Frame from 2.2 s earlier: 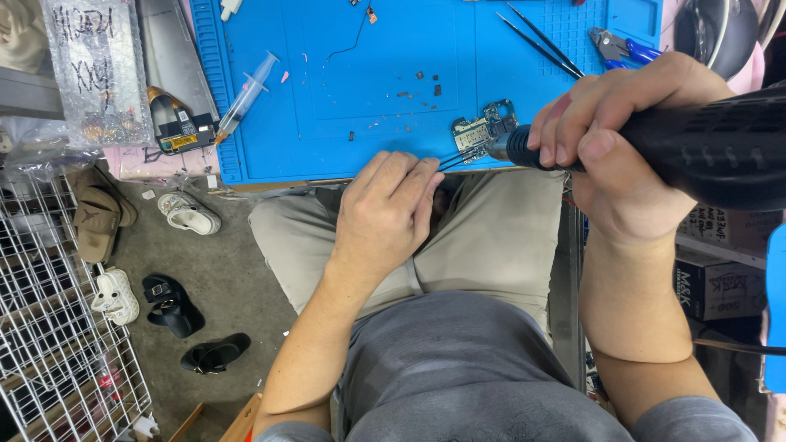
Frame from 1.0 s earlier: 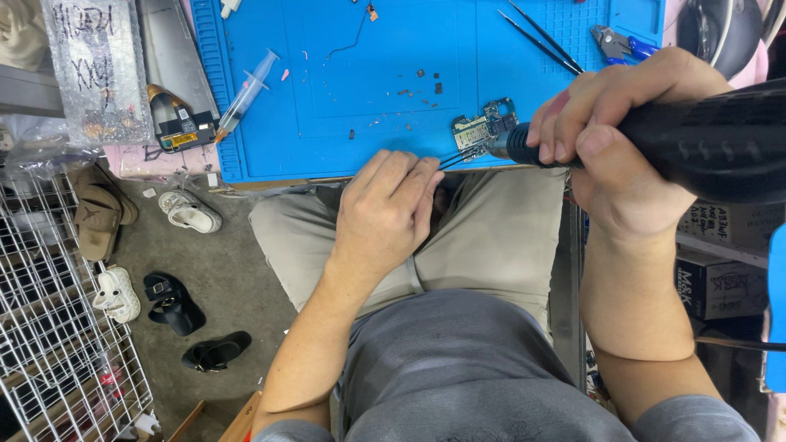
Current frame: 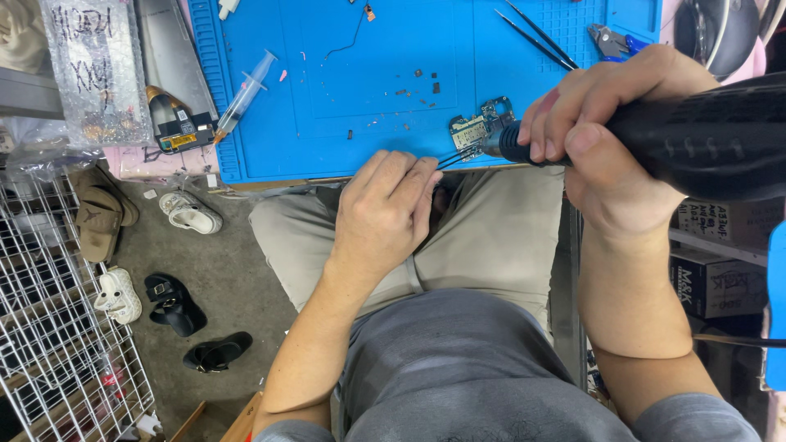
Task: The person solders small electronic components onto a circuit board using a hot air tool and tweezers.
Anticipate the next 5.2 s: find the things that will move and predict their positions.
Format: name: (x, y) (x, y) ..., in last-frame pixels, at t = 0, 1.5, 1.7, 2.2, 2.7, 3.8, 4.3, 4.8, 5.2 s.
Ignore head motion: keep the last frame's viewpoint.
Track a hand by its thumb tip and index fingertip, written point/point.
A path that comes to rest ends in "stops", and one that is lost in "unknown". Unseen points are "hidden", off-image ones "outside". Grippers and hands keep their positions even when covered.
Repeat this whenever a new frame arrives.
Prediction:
black hot air gun: (647, 140) (650, 139) (648, 143) (652, 144) (644, 138) (676, 160) (684, 163) (693, 163) (676, 177)
black tweezers: (451, 158) (451, 159) (450, 159) (452, 159) (450, 159) (391, 130) (390, 104) (380, 113) (444, 187)
tiny dark chip: hidden hidden hidden hidden hidden (425, 110) (421, 88) stops
left hand: (434, 177)/(434, 163) (432, 179)/(432, 162) (433, 178)/(433, 161) (433, 180)/(433, 162) (433, 178)/(433, 161) (380, 146)/(375, 133) (377, 118)/(375, 107) (369, 135)/(362, 121) (435, 202)/(430, 187)
right hand: (579, 125)/(596, 124) (580, 120)/(595, 119) (575, 130)/(593, 131) (583, 126)/(599, 122) (579, 121)/(597, 118) (674, 153)/(669, 149) (680, 155)/(675, 150) (705, 153)/(694, 155) (693, 180)/(684, 168)

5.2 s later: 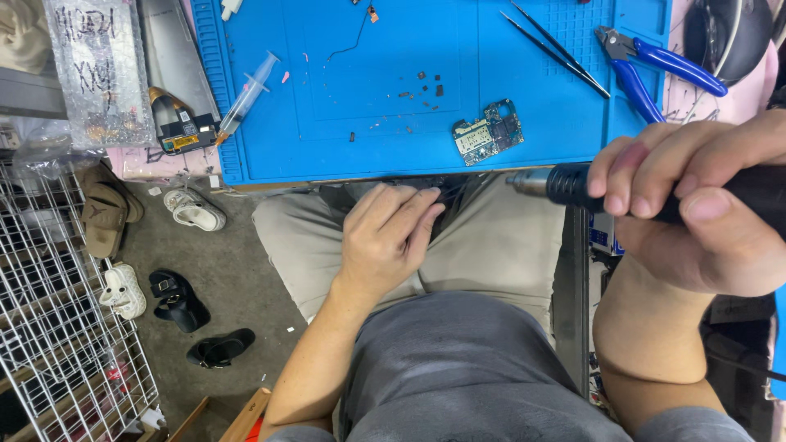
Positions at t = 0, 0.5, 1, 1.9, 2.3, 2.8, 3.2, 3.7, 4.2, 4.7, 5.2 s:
black hot air gun: (690, 194) (697, 177) (674, 168) (672, 164) (660, 161) (654, 158) (648, 156) (649, 153) (651, 154) (650, 158) (644, 154)
black tweezers: (448, 193) (443, 184) (449, 183) (459, 175) stops
left hand: (438, 207)/(434, 192) (428, 197)/(422, 186) (436, 198)/(428, 186) (448, 190)/(443, 175) stops
right hand: (708, 198)/(699, 184) (730, 187)/(712, 177) (703, 189)/(695, 177) (693, 186)/(690, 172) (676, 183)/(675, 168) (668, 178)/(670, 162) (658, 171)/(657, 154) (658, 168)/(657, 158) (662, 164)/(660, 158) (651, 170)/(647, 176) (637, 162)/(634, 179)

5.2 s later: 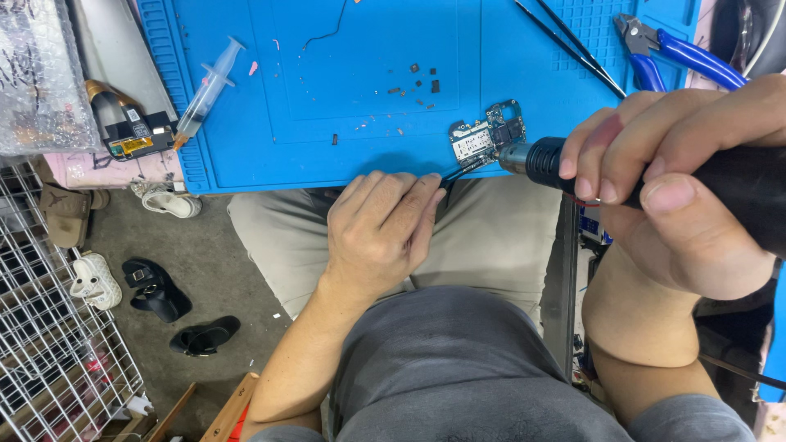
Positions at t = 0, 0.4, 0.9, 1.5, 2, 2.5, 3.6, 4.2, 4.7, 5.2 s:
black hot air gun: (667, 177) (665, 173) (660, 174) (660, 179) (665, 179) (665, 177) (660, 177) (680, 175) stops
black tweezers: (453, 173) (454, 173) (454, 174) (454, 175) (455, 175) (454, 174) (454, 174) (432, 166) (406, 127) (418, 142)
left hand: (438, 191)/(436, 176) (436, 193)/(435, 176) (438, 193)/(437, 175) (438, 193)/(437, 176) (438, 192)/(437, 175) (436, 193)/(435, 176) (438, 192)/(435, 174) (415, 184)/(411, 168) (389, 145)/(382, 135) (403, 163)/(396, 147)
right hand: (660, 188)/(652, 202) (660, 183)/(655, 195) (658, 183)/(655, 184) (658, 195)/(654, 192) (658, 190)/(654, 199) (663, 190)/(658, 202) (659, 192)/(651, 207) (698, 195)/(694, 181) (712, 198)/(710, 178) (714, 192)/(708, 175)

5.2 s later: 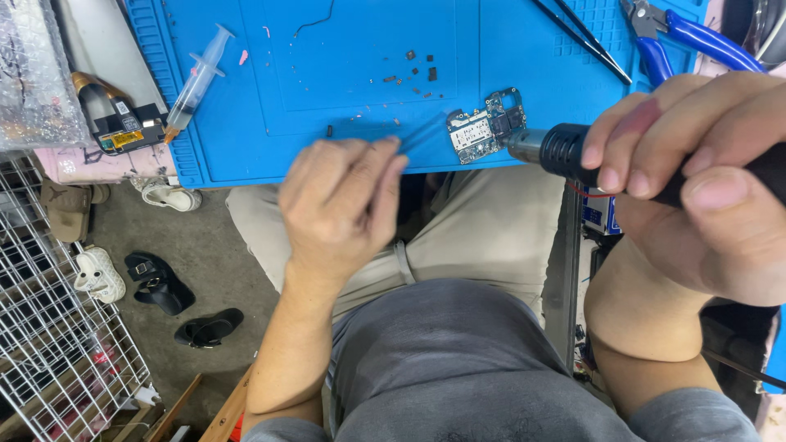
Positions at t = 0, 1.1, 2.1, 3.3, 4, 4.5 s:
black hot air gun: (688, 169) (673, 172) (666, 171) (695, 166) (676, 164) (673, 165)
black tweezers: (415, 135) (450, 167) (449, 167) (398, 113) (449, 161) hidden
left hand: (399, 158)/(392, 141) (433, 184)/(431, 169) (432, 184)/(432, 168) (385, 134)/(377, 120) (433, 180)/(432, 163) unknown
right hand: (721, 186)/(715, 168) (677, 185)/(676, 169) (670, 186)/(665, 176) (723, 184)/(719, 165) (688, 178)/(685, 174) (688, 178)/(686, 168)

